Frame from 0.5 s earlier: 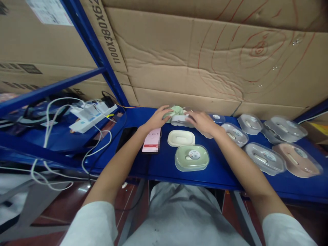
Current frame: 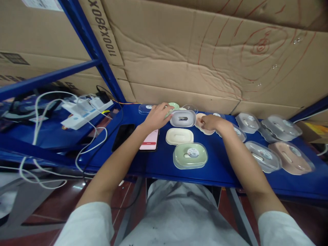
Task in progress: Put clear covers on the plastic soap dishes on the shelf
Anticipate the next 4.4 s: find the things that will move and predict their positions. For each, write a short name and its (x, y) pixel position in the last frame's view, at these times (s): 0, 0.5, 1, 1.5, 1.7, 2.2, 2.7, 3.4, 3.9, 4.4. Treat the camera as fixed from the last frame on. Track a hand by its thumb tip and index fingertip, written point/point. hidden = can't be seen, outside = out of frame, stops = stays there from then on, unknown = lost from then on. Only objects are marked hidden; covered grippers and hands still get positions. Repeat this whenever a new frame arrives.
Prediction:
small green slotted soap dish: (173, 107) (167, 110) stops
small peach slotted soap dish: (204, 124) (194, 112) stops
gray slotted soap dish: (240, 134) (240, 134) (226, 134) (224, 122) (213, 118) (207, 119) stops
large green slotted soap dish: (190, 156) (190, 156) (190, 156) (190, 156) (190, 156) (189, 155) (194, 123) (176, 105) (201, 103) (226, 115)
gray slotted soap dish: (263, 156) (263, 156) (263, 156) (263, 156) (263, 156) (263, 156) (263, 156) (263, 156) (263, 156) (253, 154)
clear cover with sticker: (192, 153) (192, 153) (192, 153) (192, 153) (192, 153) (191, 152) (198, 123) hidden hidden hidden
clear cover with sticker: (265, 154) (265, 154) (265, 154) (265, 154) (265, 154) (265, 154) (265, 154) (265, 154) (265, 154) (255, 152)
cream soap dish tray: hidden hidden hidden hidden hidden hidden hidden (174, 110) (179, 109) (178, 120)
left hand: (172, 115)/(174, 109) (164, 115)/(159, 111) (164, 116)/(159, 110) (164, 117)/(159, 111) (166, 113)/(163, 106) (169, 115)/(166, 109) (187, 128)/(190, 108) (177, 108)/(169, 94) (176, 110)/(168, 100) (176, 117)/(174, 105)
right hand: (200, 128)/(201, 125) (223, 130)/(224, 121) (224, 131)/(225, 128) (228, 119)/(226, 117) (218, 116)/(216, 115) (190, 156)/(184, 142) (191, 139)/(195, 111) (182, 111)/(178, 107) (207, 105)/(204, 102) (249, 161)/(250, 140)

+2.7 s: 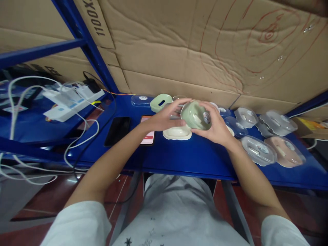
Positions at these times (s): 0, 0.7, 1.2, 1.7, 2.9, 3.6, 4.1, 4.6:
large green slotted soap dish: (196, 116) (176, 96) (203, 95) (228, 108) (228, 108) (228, 108) hidden hidden
gray slotted soap dish: (258, 151) (258, 151) (258, 151) (252, 148) (179, 95) (218, 91) (231, 108) (231, 108)
gray slotted soap dish: (246, 118) (246, 118) (246, 118) (246, 118) (246, 118) (247, 116) (248, 114) (231, 112)
clear cover with sticker: (261, 149) (261, 149) (261, 149) (254, 147) hidden hidden hidden hidden
clear cover with sticker: (248, 115) (248, 115) (248, 115) (248, 115) (248, 115) (248, 114) (248, 113) (231, 110)
cream soap dish tray: hidden (173, 101) (177, 101) (176, 113) (172, 116) stops
cream soap dish tray: hidden hidden hidden hidden (174, 102) (171, 99) (161, 97) (161, 97)
left hand: (187, 121)/(190, 100) (176, 99)/(167, 84) (174, 102)/(166, 91) (174, 109)/(172, 97) (176, 103)/(163, 86) (163, 93)/(158, 89) (173, 105)/(175, 104) (176, 105)/(178, 104)
right hand: (191, 133)/(196, 103) (182, 103)/(178, 99) (207, 97)/(204, 94) (245, 155)/(248, 134) (183, 106)/(178, 94) (224, 92)/(220, 94) (242, 114)/(245, 109) unknown

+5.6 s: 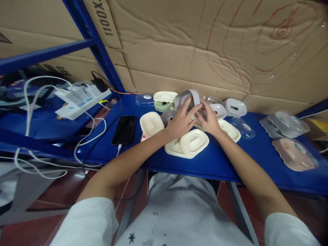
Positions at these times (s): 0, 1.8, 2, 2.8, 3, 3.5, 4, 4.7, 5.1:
gray slotted soap dish: (186, 102) (175, 111) stops
large peach slotted soap dish: hidden (289, 149) (283, 150) (202, 112) (203, 112) (201, 108) (205, 105) (231, 104) (231, 104)
clear cover with sticker: (189, 99) (213, 132) (213, 132) hidden hidden hidden hidden hidden hidden
clear cover with sticker: (298, 152) (290, 147) (283, 148) (202, 109) (211, 106) (266, 154) (266, 154) (266, 154) (250, 150)
cream soap dish tray: (152, 125) (158, 110) (188, 102) (234, 135) stops
cream soap dish tray: hidden hidden hidden (203, 119) (203, 120) (202, 119) (202, 120) (207, 122) (213, 129)
left hand: (196, 119)/(203, 107) (156, 114)/(154, 113) (175, 115)/(175, 112) (198, 124)/(196, 100) (196, 123)/(196, 109) (196, 123)/(194, 118) (195, 121)/(199, 115) (199, 141)/(201, 136) (200, 164)/(205, 150)
right hand: (196, 111)/(198, 97) (274, 150)/(290, 141) (277, 151)/(287, 145) (207, 116)/(205, 106) (215, 113)/(215, 103) (201, 126)/(199, 117) (204, 121)/(201, 118) (252, 128)/(251, 122) (246, 156)/(247, 145)

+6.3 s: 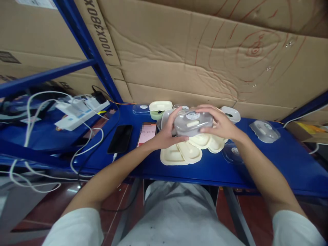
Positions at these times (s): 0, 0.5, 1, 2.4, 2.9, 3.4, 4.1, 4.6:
gray slotted soap dish: (193, 123) (182, 113) (179, 115) (199, 123) stops
gray slotted soap dish: (264, 131) (264, 131) (264, 131) (271, 128) (173, 110) (152, 102) (210, 90) (209, 99)
clear cover with sticker: (266, 129) (266, 129) (266, 129) (271, 125) (183, 95) (181, 103) hidden hidden
cream soap dish tray: hidden hidden hidden hidden hidden (158, 109) (164, 104) (169, 108)
left hand: (190, 141)/(183, 107) (182, 124)/(176, 117) (183, 126)/(173, 104) (183, 128)/(182, 111) (174, 116)/(164, 96) (155, 101)/(140, 93) (161, 104)/(154, 96) (167, 110)/(158, 101)

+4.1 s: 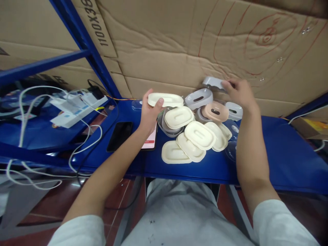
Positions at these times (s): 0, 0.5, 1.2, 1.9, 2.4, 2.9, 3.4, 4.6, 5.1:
gray slotted soap dish: hidden hidden (174, 121) (174, 121) (174, 121) (174, 121) (174, 121) (177, 118) (189, 182)
gray slotted soap dish: (216, 84) (213, 94) (212, 97) stops
cream soap dish tray: (200, 135) (200, 135) (200, 135) (200, 135) (200, 135) (200, 135) (202, 136) hidden (205, 142)
cream soap dish tray: (179, 117) (179, 117) (179, 117) (187, 146) (199, 184) (195, 179) (192, 178) (186, 174) (175, 168)
cream soap dish tray: (166, 100) (171, 104) (176, 106) (156, 111) (145, 121) stops
left hand: (162, 100)/(154, 90) (169, 106)/(159, 96) (175, 108)/(168, 99) (163, 116)/(161, 105) (173, 165)/(178, 143) (192, 198)/(195, 185) (185, 194)/(191, 185) (179, 189)/(182, 178) (175, 190)/(181, 169)
right hand: (220, 83)/(219, 87) (218, 98)/(217, 92) (183, 115)/(176, 108) (196, 160)/(186, 143) (212, 201)/(204, 179) (236, 174)/(229, 165) (202, 152)/(195, 148) (179, 136)/(177, 123) (206, 205)/(193, 197)

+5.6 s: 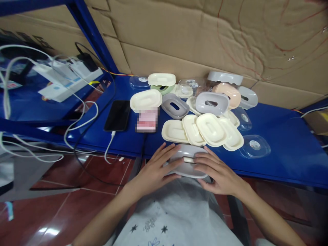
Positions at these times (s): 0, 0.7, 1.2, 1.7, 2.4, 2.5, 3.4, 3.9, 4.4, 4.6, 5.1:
gray slotted soap dish: (175, 106) (175, 106) (175, 106) (175, 106) (175, 106) (175, 106) (175, 106) (173, 106) (210, 137) (212, 167) (197, 158)
gray slotted soap dish: (189, 161) (191, 161) (196, 162) (195, 163) (195, 162) (197, 164) (275, 142) stops
clear cover with sticker: (255, 146) (257, 166) (198, 158) (194, 160) (195, 159) (196, 161) (278, 139) stops
cream soap dish tray: (146, 100) (146, 100) (146, 100) (146, 100) (146, 100) (146, 100) (146, 103) (188, 159) (192, 161) (184, 160) (180, 163)
left hand: (178, 174)/(184, 161) (181, 175)/(186, 158) (190, 181)/(184, 150) (188, 181)/(186, 151) (189, 180)/(188, 151) (188, 186)/(188, 153) (141, 115)/(141, 113) (168, 171)/(182, 171) (181, 173)/(185, 169) (182, 174)/(186, 165) (183, 173)/(184, 164)
right hand: (200, 178)/(191, 170) (251, 179)/(258, 165) (200, 175)/(199, 162) (198, 174)/(188, 168) (200, 173)/(194, 167) (204, 179)/(199, 174) (208, 155)/(207, 141) (169, 115)/(177, 115) (238, 133)/(229, 137) (232, 158)/(223, 160) (206, 180)/(205, 161)

